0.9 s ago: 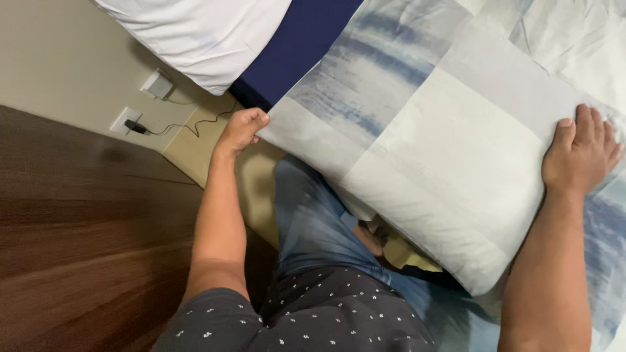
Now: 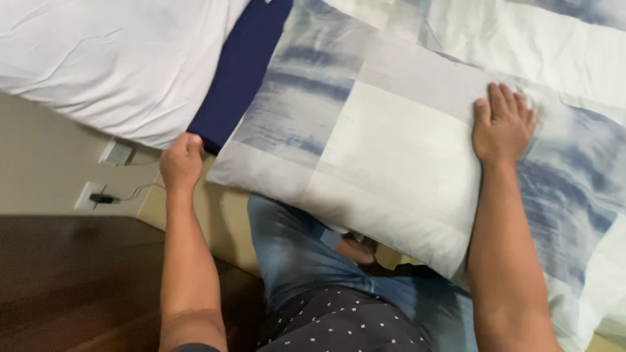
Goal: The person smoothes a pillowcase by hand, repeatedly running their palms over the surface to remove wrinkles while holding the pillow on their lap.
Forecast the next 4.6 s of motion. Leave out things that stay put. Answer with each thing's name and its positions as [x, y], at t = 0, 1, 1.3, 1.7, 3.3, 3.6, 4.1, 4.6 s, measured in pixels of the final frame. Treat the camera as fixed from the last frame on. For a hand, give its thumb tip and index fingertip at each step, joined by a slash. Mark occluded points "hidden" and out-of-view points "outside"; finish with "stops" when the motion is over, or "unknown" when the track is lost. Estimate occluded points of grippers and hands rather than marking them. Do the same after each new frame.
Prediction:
left hand: [194, 145]/[198, 157] [453, 154]/[463, 122] [372, 91]/[364, 63] [447, 198]/[461, 159] unknown
right hand: [483, 107]/[492, 89] [450, 147]/[475, 118] [500, 143]/[528, 123] [416, 174]/[444, 142] [481, 246]/[530, 227] [498, 250]/[546, 235] [503, 250]/[550, 238] [437, 142]/[449, 113]

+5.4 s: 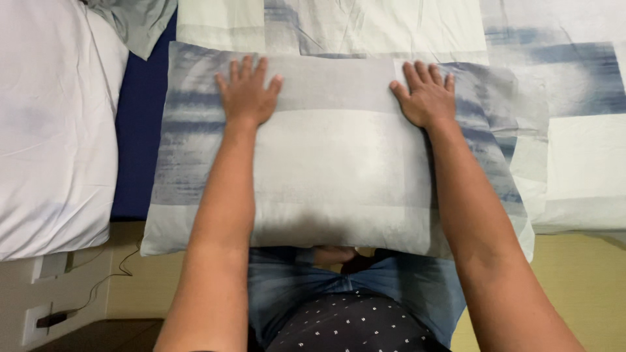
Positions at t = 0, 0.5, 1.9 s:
left hand: [281, 81]/[264, 63] [237, 76]/[221, 64] [262, 143]/[242, 116]
right hand: [394, 86]/[407, 67] [420, 87]/[434, 70] [423, 87]/[436, 69]

